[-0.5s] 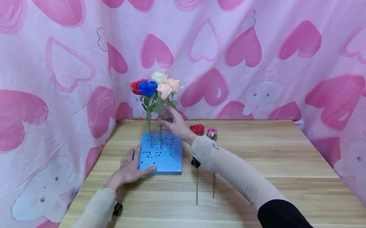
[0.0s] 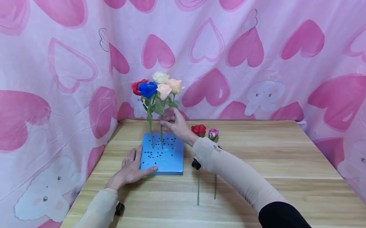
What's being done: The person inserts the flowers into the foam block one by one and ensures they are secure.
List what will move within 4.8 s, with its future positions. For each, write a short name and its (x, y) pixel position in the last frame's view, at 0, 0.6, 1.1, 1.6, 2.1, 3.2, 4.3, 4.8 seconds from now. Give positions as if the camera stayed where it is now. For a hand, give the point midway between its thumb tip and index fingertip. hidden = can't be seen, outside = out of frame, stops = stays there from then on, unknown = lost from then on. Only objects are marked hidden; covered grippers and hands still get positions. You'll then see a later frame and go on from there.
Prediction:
pale peach rose: (164, 92) (163, 91) (173, 89) stops
right hand: (162, 117) (163, 122) (168, 124) (174, 123) (186, 123) (220, 126) (218, 146) (217, 150)

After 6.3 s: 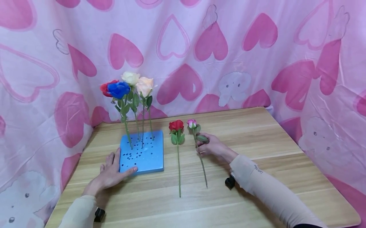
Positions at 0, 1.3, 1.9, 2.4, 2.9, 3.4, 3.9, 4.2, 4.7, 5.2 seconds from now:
pink rose: (193, 126) (189, 94) (178, 83) (169, 82) (159, 84) (156, 84) (150, 86) (150, 86) (150, 89) (152, 90)
right hand: (197, 142) (189, 119) (177, 110) (167, 109) (158, 109) (154, 109) (149, 109) (148, 109) (147, 112) (150, 115)

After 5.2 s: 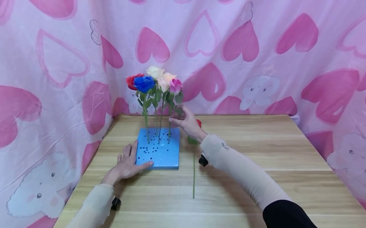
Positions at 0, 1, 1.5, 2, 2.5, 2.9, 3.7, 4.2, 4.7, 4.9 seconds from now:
red rose: (198, 124) (198, 124) (198, 124) (198, 124) (198, 124) (198, 124) (198, 124) (198, 124) (204, 128) (205, 128)
right hand: (171, 113) (186, 113) (193, 115) (200, 117) (196, 137) (196, 142) (195, 144) (192, 147) stops

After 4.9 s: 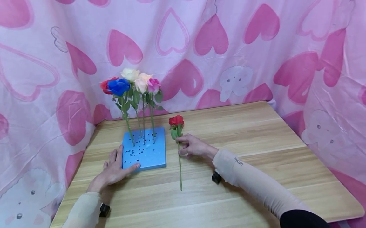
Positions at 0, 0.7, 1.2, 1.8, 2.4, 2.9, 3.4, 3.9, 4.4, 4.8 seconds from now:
red rose: (176, 122) (173, 123) (175, 113) (187, 93) (190, 77) (179, 71) (156, 72) (137, 76) (126, 81) (121, 83)
right hand: (177, 146) (181, 141) (183, 137) (186, 125) (184, 113) (174, 109) (154, 113) (138, 116) (127, 120) (122, 120)

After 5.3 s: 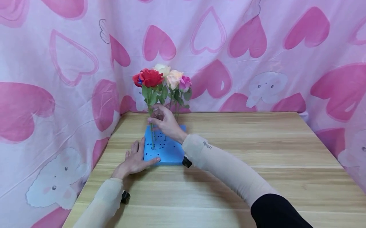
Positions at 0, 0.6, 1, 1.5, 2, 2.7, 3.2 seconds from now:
red rose: (151, 79) (149, 82) (153, 81) (154, 82) (157, 82) stops
right hand: (148, 114) (147, 116) (148, 119) (148, 122) (154, 126) (166, 123) unknown

